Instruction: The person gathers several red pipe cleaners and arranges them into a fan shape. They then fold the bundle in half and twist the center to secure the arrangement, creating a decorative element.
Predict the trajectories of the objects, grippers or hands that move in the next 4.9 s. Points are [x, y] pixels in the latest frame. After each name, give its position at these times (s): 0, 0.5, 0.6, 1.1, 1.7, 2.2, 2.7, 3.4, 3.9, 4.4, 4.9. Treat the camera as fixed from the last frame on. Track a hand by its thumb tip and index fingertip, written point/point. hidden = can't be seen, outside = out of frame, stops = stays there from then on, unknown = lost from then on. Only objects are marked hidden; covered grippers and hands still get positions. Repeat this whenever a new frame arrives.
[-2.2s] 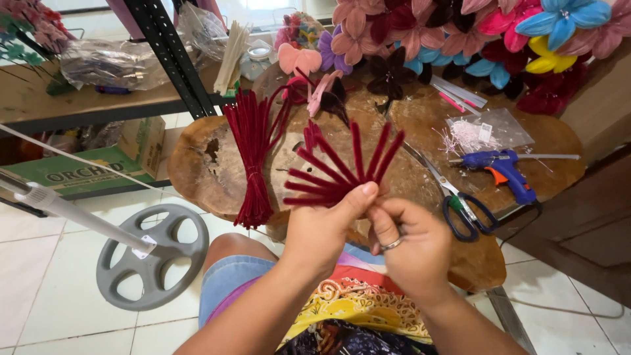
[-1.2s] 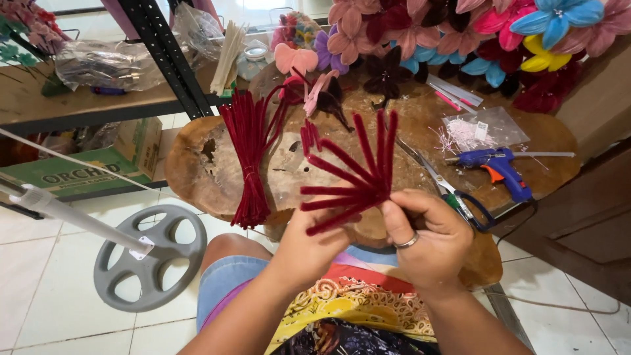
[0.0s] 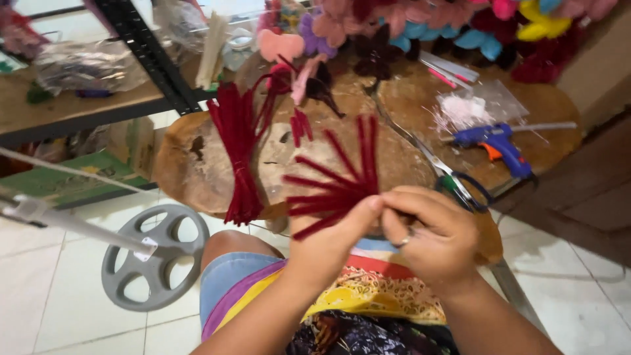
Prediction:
fan-shaped petal of dark red pipe cleaners: [347, 191] [325, 197] [326, 200] [318, 197] [310, 192] [330, 193] [345, 191] [340, 199] [338, 193] [356, 198] [349, 196]
left hand: [377, 202]/[374, 196] [344, 209]/[338, 212] [344, 213]/[336, 216] [343, 205]/[355, 224] [331, 195]/[327, 193] [349, 200]/[342, 201] [357, 204]/[349, 207] [364, 210]/[347, 181] [359, 201]/[346, 181] [378, 206]/[375, 193] [371, 203]/[364, 194]
right hand: [379, 206]/[382, 198] [382, 235]/[369, 217] [377, 246]/[368, 226] [370, 212]/[358, 212] [395, 213]/[377, 193] [372, 215]/[370, 199] [398, 215]/[382, 203] [368, 217]/[365, 218] [379, 202]/[380, 193] [383, 219]/[380, 219] [379, 213]/[378, 207]

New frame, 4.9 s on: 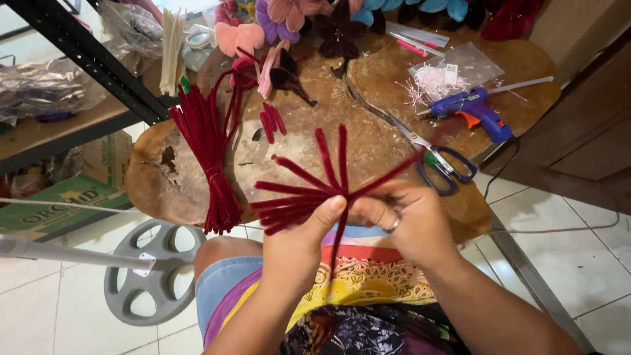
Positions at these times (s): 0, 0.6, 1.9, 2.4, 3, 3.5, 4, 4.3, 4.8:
fan-shaped petal of dark red pipe cleaners: [319, 193] [335, 198] [334, 221] [342, 221] [361, 223] [384, 182] [379, 196] [379, 196] [371, 198]
left hand: [340, 199]/[335, 188] [351, 210]/[356, 224] [348, 239]/[349, 251] [354, 240]/[350, 254] [370, 251]/[378, 232] [346, 225]/[354, 209] [350, 223]/[350, 222] [348, 221]/[345, 213] [337, 212]/[335, 208]
right hand: [355, 206]/[353, 199] [365, 205]/[360, 197] [454, 116]/[434, 113] [363, 219]/[362, 223] [361, 243]/[361, 232] [384, 185]/[385, 197] [363, 220]/[370, 230] [358, 219]/[356, 222] [350, 210]/[350, 197]

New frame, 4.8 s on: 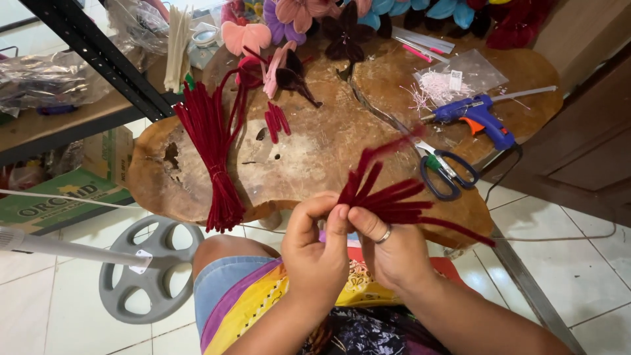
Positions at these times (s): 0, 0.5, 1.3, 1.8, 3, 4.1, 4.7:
fan-shaped petal of dark red pipe cleaners: [375, 198] [366, 190] [361, 193] [382, 190] [388, 190] [389, 194] [391, 195]
left hand: [341, 210]/[338, 206] [337, 208]/[331, 206] [339, 206]/[336, 208] [356, 212]/[350, 215] [358, 215]/[351, 223] [359, 216]/[351, 222] [360, 215]/[355, 219]
right hand: [353, 210]/[353, 197] [357, 212]/[354, 150] [370, 195]/[322, 176] [354, 187]/[344, 185] [358, 191]/[359, 189] [385, 173]/[371, 183] [381, 178]/[360, 161]

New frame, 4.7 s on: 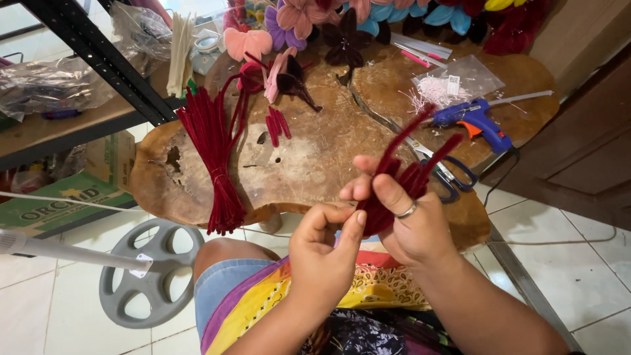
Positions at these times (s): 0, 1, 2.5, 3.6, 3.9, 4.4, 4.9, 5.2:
fan-shaped petal of dark red pipe cleaners: [389, 197] [375, 203] [367, 208] [361, 197] [363, 198] [360, 208] [367, 198] [372, 201]
left hand: [360, 217]/[354, 220] [368, 242]/[374, 238] [352, 228]/[377, 242] [351, 230]/[372, 224] [351, 240]/[376, 235] [355, 241]/[377, 228] [357, 232]/[352, 232] [360, 239]/[348, 247]
right hand: [380, 180]/[360, 164] [361, 191]/[345, 183] [349, 202]/[325, 190] [341, 186]/[327, 180] [345, 184]/[331, 177] [338, 198]/[322, 193] [351, 188]/[334, 181] [356, 192]/[339, 184]

